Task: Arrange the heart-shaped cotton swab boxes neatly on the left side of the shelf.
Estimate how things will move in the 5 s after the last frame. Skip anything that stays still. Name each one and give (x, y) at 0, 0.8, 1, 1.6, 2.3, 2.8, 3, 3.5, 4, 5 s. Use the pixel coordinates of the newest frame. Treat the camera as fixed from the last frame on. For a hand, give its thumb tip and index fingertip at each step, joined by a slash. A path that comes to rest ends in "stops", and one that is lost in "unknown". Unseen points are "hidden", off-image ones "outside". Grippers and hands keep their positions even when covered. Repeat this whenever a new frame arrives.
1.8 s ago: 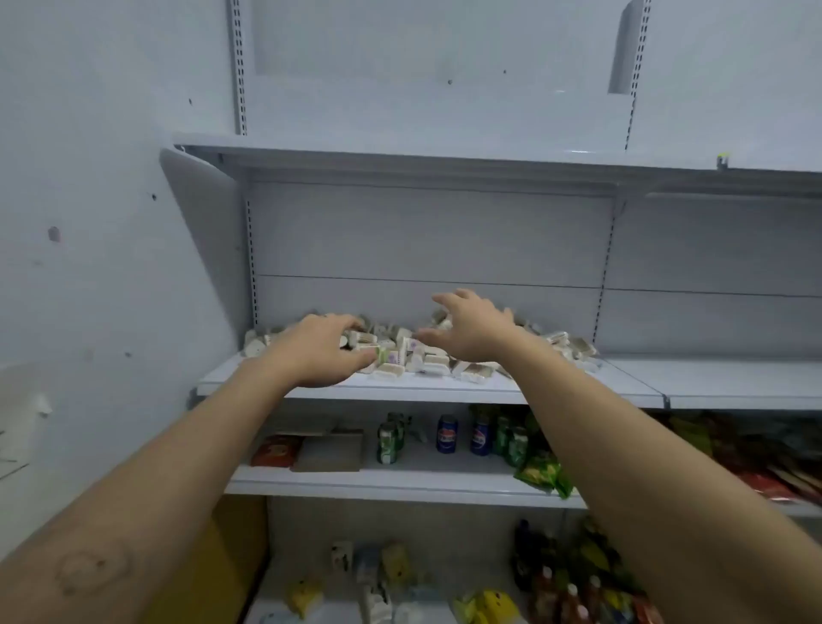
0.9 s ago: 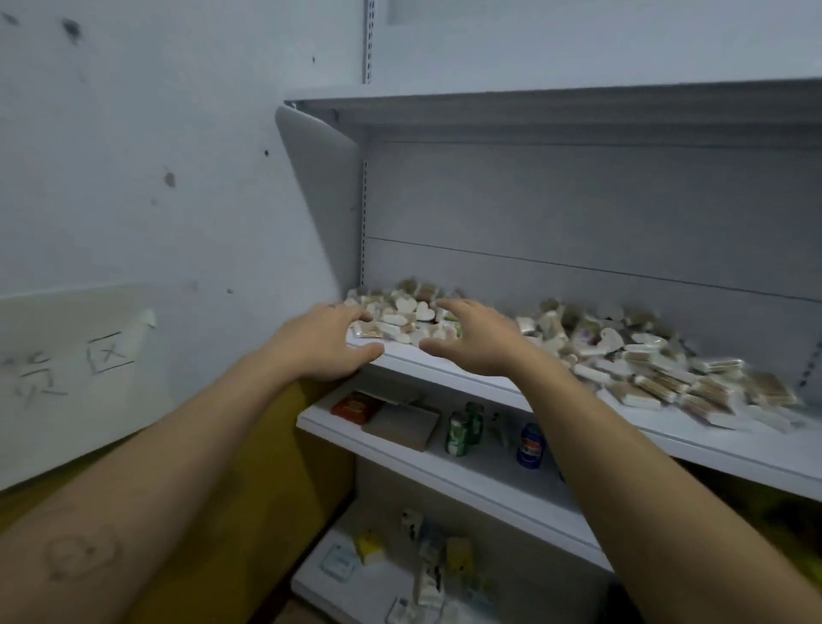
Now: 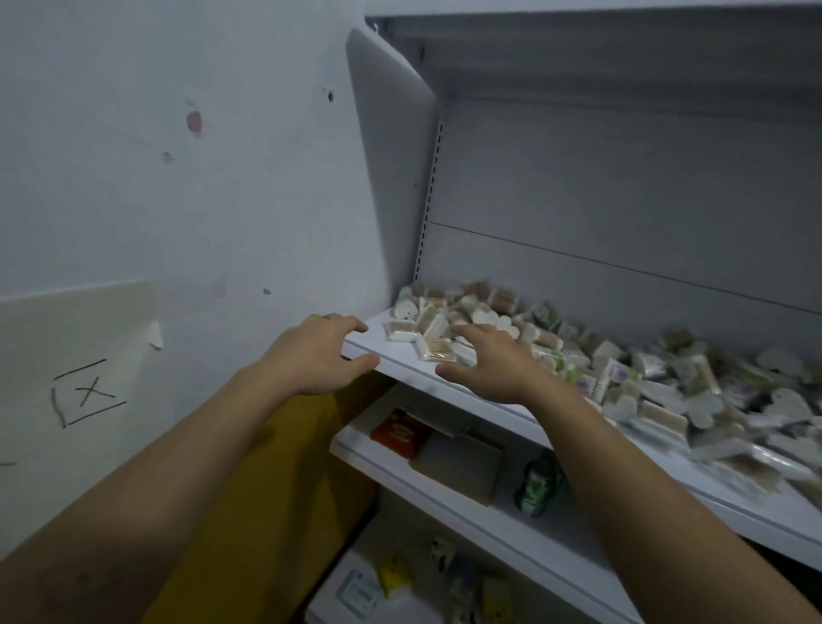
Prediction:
left hand: (382, 353)/(369, 322) (402, 302)/(391, 283) (399, 297)/(390, 280) (407, 285)/(403, 275) (412, 278)/(408, 274) (420, 289)/(421, 285) (413, 291)/(417, 285) (413, 279)/(415, 283) (415, 273)/(414, 290) (416, 287)/(417, 288)
right hand: (435, 362)/(451, 320) (426, 305)/(433, 280) (425, 298)/(432, 276) (432, 286)/(446, 261) (423, 276)/(423, 259) (421, 290)/(422, 289) (424, 292)/(425, 293) (439, 298)/(447, 298) (436, 297)/(426, 293) (428, 284)/(422, 271)

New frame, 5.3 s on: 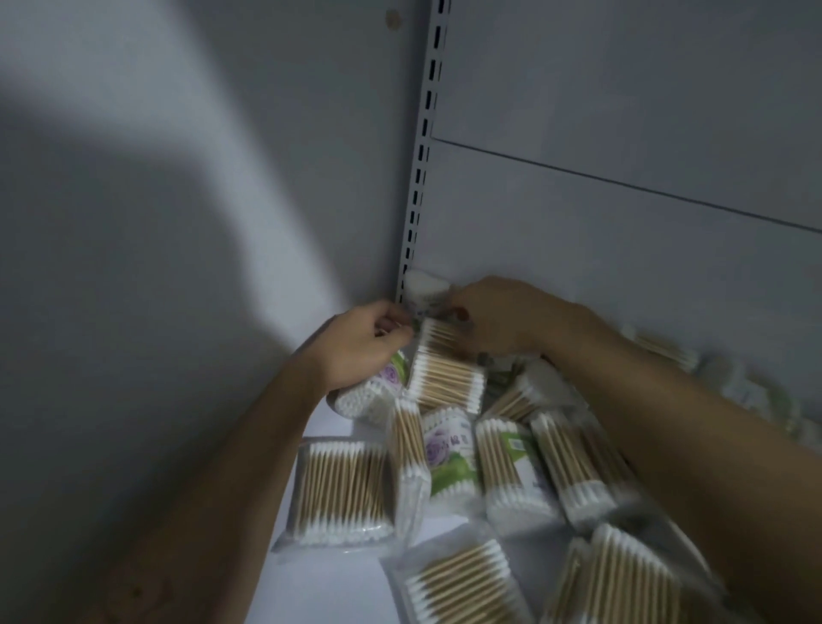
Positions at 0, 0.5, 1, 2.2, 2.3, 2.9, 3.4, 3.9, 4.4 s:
heart-shaped cotton swab box: (443, 337) (432, 290) (420, 281) (412, 290) (402, 299) (409, 317) (402, 309) stops
left hand: (412, 329)/(414, 327) (394, 261)/(414, 279) (421, 307)/(401, 248) (420, 319)/(391, 263) (418, 331)/(383, 278) (409, 339)/(386, 326) (399, 330)/(384, 321) (404, 316)/(395, 293) (387, 379)/(380, 362)
right hand: (453, 345)/(452, 328) (463, 282)/(427, 256) (439, 276)/(436, 228) (422, 251)/(424, 260) (406, 269)/(405, 270) (445, 299)/(414, 292) (440, 314)/(409, 301) (460, 297)/(431, 258) (411, 404)/(404, 370)

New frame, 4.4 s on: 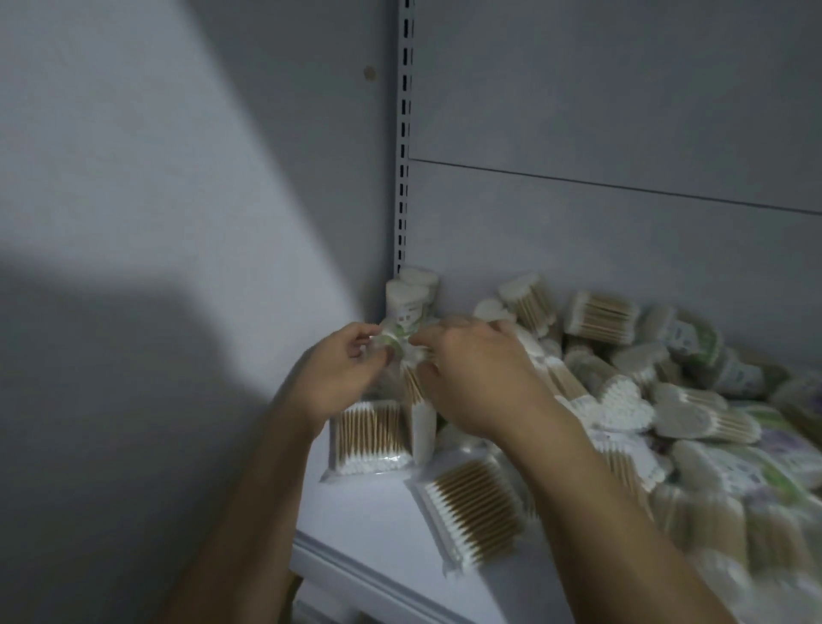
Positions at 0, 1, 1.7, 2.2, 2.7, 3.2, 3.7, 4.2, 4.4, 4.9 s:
heart-shaped cotton swab box: (388, 350) (387, 322) (394, 285) (388, 327) (399, 322) stops
flat bag of cotton swabs: (370, 436) (370, 436) (370, 436) (370, 436) (370, 436) (370, 436) (370, 436) (376, 438) (390, 429) (684, 333)
flat bag of cotton swabs: (417, 405) (417, 405) (417, 405) (417, 405) (417, 405) (417, 405) (417, 405) (422, 408) (434, 399) (770, 346)
left hand: (398, 347)/(391, 337) (387, 312)/(376, 299) (398, 256)/(383, 245) (402, 326)/(389, 296) (404, 325)/(400, 307) (427, 338)/(425, 323) (410, 469)/(373, 388) (413, 471)/(388, 389) (425, 464)/(416, 380) (736, 377)/(674, 319)
right hand: (419, 356)/(411, 335) (406, 353)/(412, 290) (398, 336)/(411, 279) (423, 364)/(429, 328) (422, 364)/(418, 340) (478, 363)/(473, 325) (451, 429)/(454, 398) (446, 460)/(446, 416) (460, 430)/(451, 393) outside/(821, 326)

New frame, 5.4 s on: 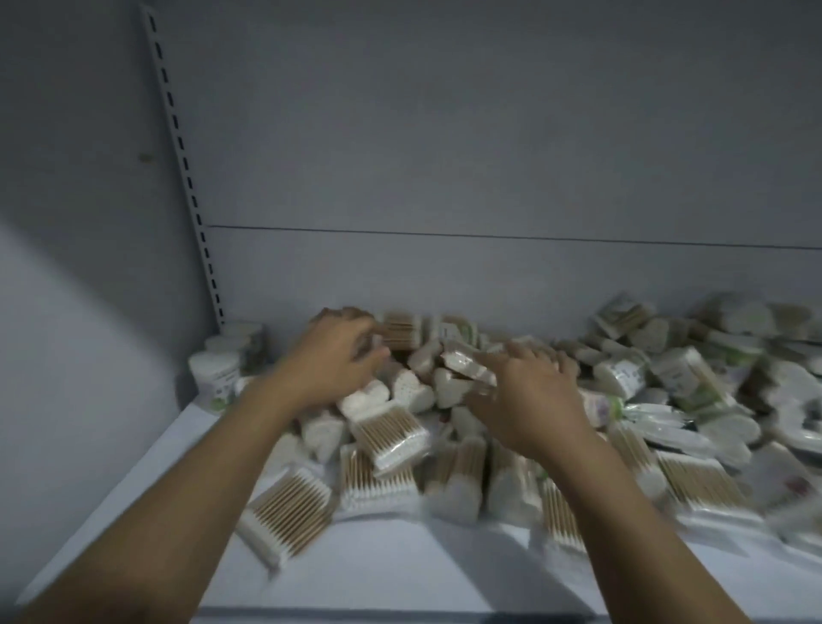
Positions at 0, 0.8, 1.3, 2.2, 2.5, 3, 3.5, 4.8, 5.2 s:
heart-shaped cotton swab box: (300, 429) (263, 425) (228, 387) (191, 399) (198, 403) (210, 391) (210, 393) (191, 382) (191, 382)
heart-shaped cotton swab box: (335, 440) (335, 440) (335, 440) hidden hidden hidden hidden (260, 415) (235, 402)
flat bag of cotton swabs: (465, 343) (517, 364) stops
left hand: (392, 348)/(382, 332) (236, 433)/(237, 396) (200, 406)/(206, 375) (174, 388)/(172, 393) (199, 414)/(168, 357) (213, 412)/(199, 378) (204, 418)/(196, 378) (230, 435)/(204, 389) (205, 419)/(159, 363)
right hand: (462, 389)/(464, 347) (272, 446)/(268, 392) (207, 400)/(220, 361) (217, 431)/(187, 404) (223, 420)/(210, 405) (248, 406)/(251, 385) (243, 411)/(253, 394) (241, 391)/(245, 382) (207, 401)/(207, 368)

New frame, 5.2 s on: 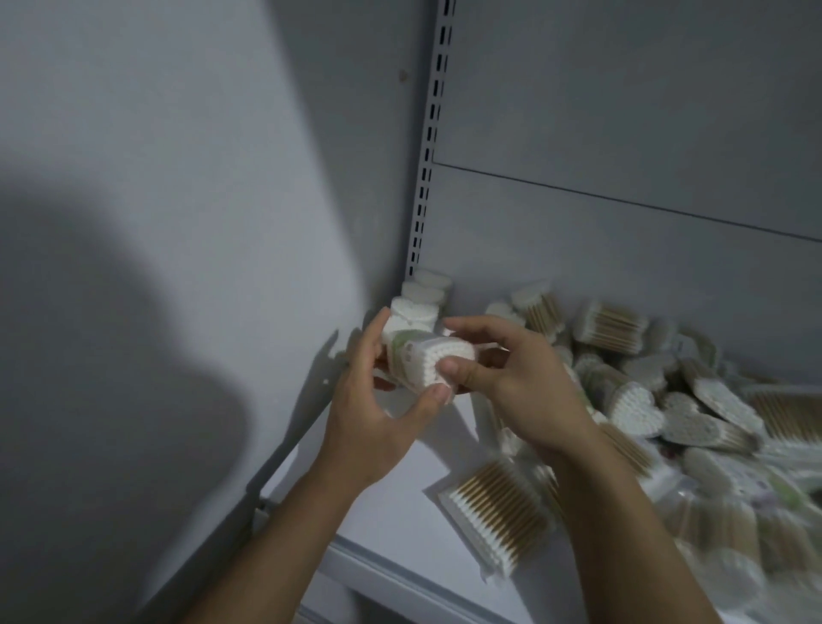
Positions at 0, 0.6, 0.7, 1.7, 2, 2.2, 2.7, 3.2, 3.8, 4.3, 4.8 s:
heart-shaped cotton swab box: (430, 362) (413, 333) (409, 347) (386, 373) (386, 384) (391, 381) (398, 378) (401, 367) (395, 369) (400, 365) (393, 363)
heart-shaped cotton swab box: (452, 350) (452, 350) (452, 350) (452, 350) (452, 350) (452, 350) (452, 350) (452, 350) (474, 310) (463, 320) (407, 364)
left hand: (442, 386)/(395, 310) (417, 354)/(404, 324) (414, 366)/(396, 315) (407, 384)/(385, 324) (411, 408)/(376, 359) (422, 408)/(382, 366) (401, 406)/(391, 365) (405, 378)/(392, 346) (419, 387)/(392, 320) (404, 389)/(391, 335) (402, 385)/(394, 307)
right hand: (441, 365)/(441, 328) (429, 295)/(403, 316) (423, 299)/(398, 320) (406, 378)/(392, 336) (410, 394)/(396, 344) (412, 406)/(400, 343) (479, 353)/(454, 320) (482, 340)/(468, 321) (494, 301)/(513, 308) (477, 301)/(483, 325) (435, 308)/(419, 331)

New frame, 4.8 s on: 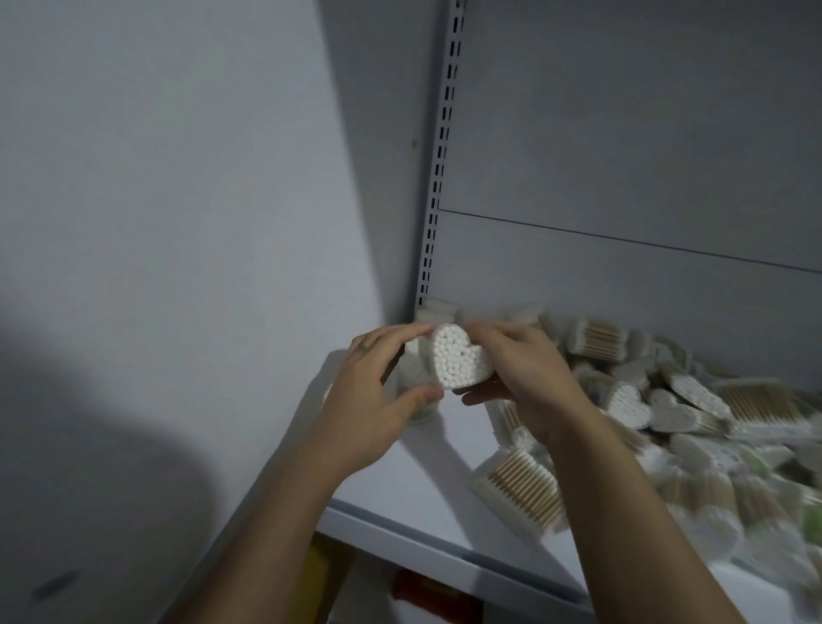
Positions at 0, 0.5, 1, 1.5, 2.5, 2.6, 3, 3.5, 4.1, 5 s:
heart-shaped cotton swab box: (459, 356) (401, 429) (397, 414) (415, 406) stops
heart-shaped cotton swab box: (514, 423) (514, 423) (514, 423) (514, 423) (514, 423) (514, 423) (573, 428) (546, 393) (410, 469) (403, 456)
left hand: (444, 382)/(437, 320) (427, 453)/(395, 395) (429, 436)/(393, 394) (446, 435)/(389, 384) (564, 456)/(542, 420) (569, 449)/(544, 414) (569, 416)/(563, 405) (543, 369)/(554, 366) (400, 483)/(406, 458) (390, 470)/(355, 401)
right hand: (464, 321)/(451, 341) (415, 390)/(423, 420) (441, 427)/(418, 404) (463, 418)/(435, 379) (615, 451)/(594, 416) (617, 455)/(601, 422) (626, 446)/(611, 424) (588, 437)/(591, 376) (452, 486)/(437, 463) (424, 478)/(437, 425)

